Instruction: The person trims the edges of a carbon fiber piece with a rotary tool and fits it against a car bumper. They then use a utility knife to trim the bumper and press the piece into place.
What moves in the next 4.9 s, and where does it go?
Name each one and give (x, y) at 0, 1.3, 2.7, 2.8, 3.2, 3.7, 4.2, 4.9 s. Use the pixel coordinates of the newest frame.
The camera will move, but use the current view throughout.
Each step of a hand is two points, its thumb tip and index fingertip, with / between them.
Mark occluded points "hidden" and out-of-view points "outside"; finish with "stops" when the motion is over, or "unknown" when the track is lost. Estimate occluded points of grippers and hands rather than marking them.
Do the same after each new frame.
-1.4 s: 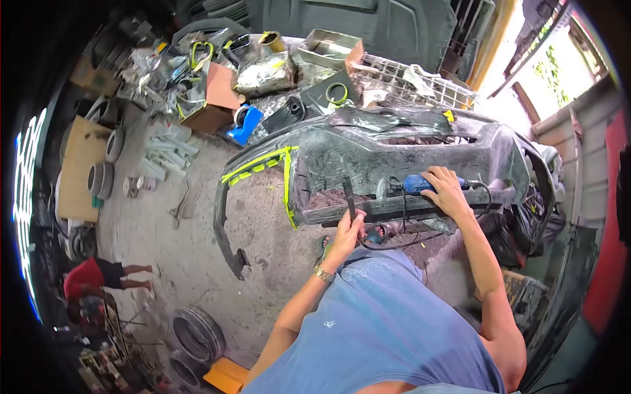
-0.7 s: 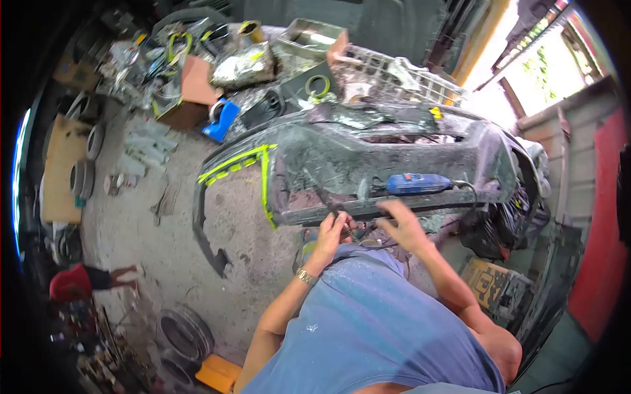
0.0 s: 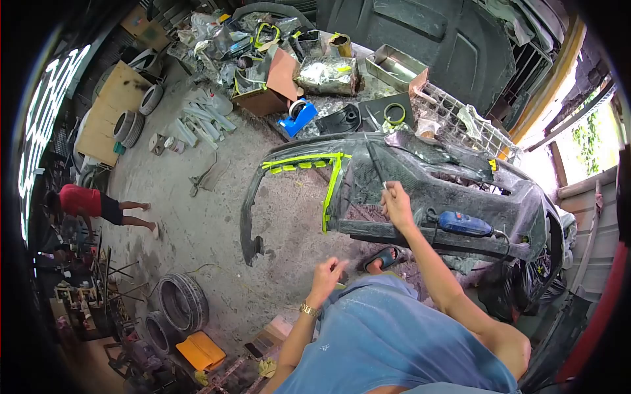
black rotary tool flex-shaft handpiece: (378, 169) (378, 222) (387, 218) stops
small black carbon fiber piece: hidden (262, 311) (256, 304) (269, 296) (285, 294) (291, 276) (290, 267) (288, 243)
yellow utility knife: (492, 164) (492, 164) (492, 164) (492, 164) (498, 169) (519, 182) (354, 207) (360, 181)
left hand: (344, 262)/(342, 269) (258, 308)/(260, 311) (258, 293)/(260, 295) (259, 287)/(261, 289) (280, 280)/(282, 282) (278, 265)/(281, 269) (351, 206)/(358, 198) (347, 213)/(352, 199)
right hand: (383, 192)/(384, 188) (385, 245)/(386, 236) (439, 196)/(444, 191) (492, 178)/(494, 173) (498, 165)/(500, 165) (536, 183)/(534, 182) (381, 205)/(377, 203) (362, 193)/(359, 178)

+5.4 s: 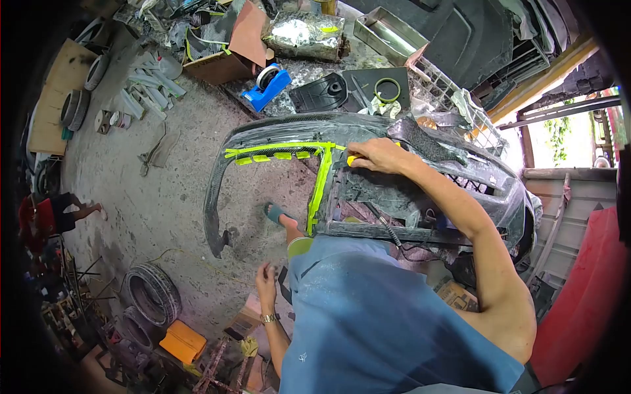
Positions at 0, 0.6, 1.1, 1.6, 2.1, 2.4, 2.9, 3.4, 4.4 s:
small black carbon fiber piece: (284, 284) (287, 285) (289, 287) (292, 289) stops
yellow utility knife: (352, 161) (359, 167) (370, 130) (376, 159) (377, 167) (376, 173) (382, 168) (389, 168) (384, 176)
left hand: (272, 268)/(270, 261) (284, 291)/(286, 288) (283, 290)/(285, 289) (292, 295)/(294, 292) (288, 292)/(290, 291) (289, 292)/(292, 291) stops
right hand: (353, 165)/(353, 156) (359, 177)/(357, 165) (358, 157)/(350, 154) (372, 170)/(364, 165) (373, 176)/(367, 174) (373, 178)/(368, 173) (372, 178)/(368, 176) (379, 177)/(375, 175) (375, 188)/(370, 185)

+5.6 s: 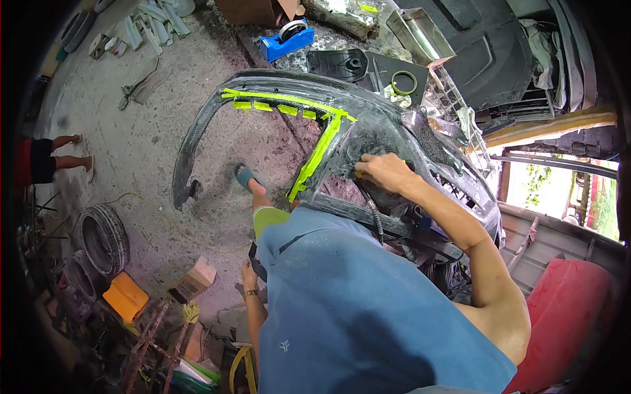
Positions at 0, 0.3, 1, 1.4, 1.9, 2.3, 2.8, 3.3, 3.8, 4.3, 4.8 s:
small black carbon fiber piece: (256, 260) (256, 259) (255, 259) (256, 260) (252, 258) (233, 244) (211, 202) (202, 189) (208, 188) (214, 195) (207, 191)
yellow utility knife: (380, 165) (381, 163) (381, 168) (364, 182) (370, 167) (376, 194) (331, 209) (319, 200) (324, 200) (330, 195) (318, 201)
left hand: (251, 260)/(256, 260) (250, 258)/(254, 258) (251, 258)/(256, 259) (251, 259)/(255, 260) (250, 256)/(252, 255) (231, 239)/(232, 238) (220, 193)/(222, 194) (216, 176)/(218, 178) (221, 177)/(222, 180) (222, 187)/(222, 187) (223, 182)/(219, 185)
right hand: (363, 176)/(362, 171) (361, 171)/(356, 168) (357, 172)/(358, 167) (362, 187)/(360, 179) (367, 172)/(366, 157) (379, 192)/(374, 176) (324, 219)/(336, 201) (311, 209)/(328, 192) (319, 203)/(326, 193) (330, 199)/(338, 184) (329, 191)/(330, 180)

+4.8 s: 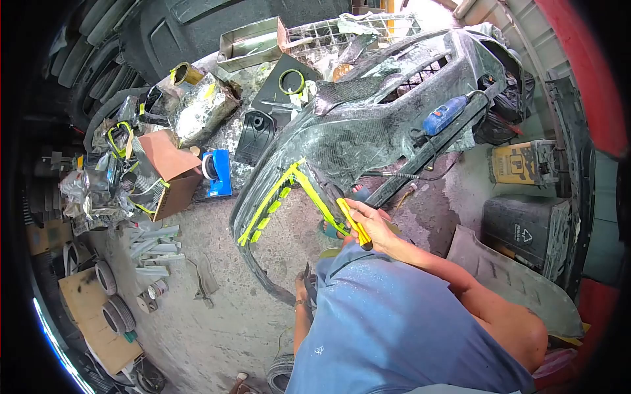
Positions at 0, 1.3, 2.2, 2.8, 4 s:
small black carbon fiber piece: (310, 285) (309, 285) (312, 282) (316, 279) (351, 281)
yellow utility knife: (354, 223) (349, 225) (350, 197) (363, 153) (346, 142)
left hand: (310, 270)/(311, 273) (309, 273)/(309, 271) (311, 273)/(310, 272) (314, 272)/(314, 275) (344, 282)/(347, 280)
right hand: (350, 211)/(344, 202) (345, 214)/(339, 201) (352, 203)/(345, 184) (371, 154)/(358, 151) (353, 158)/(352, 158)

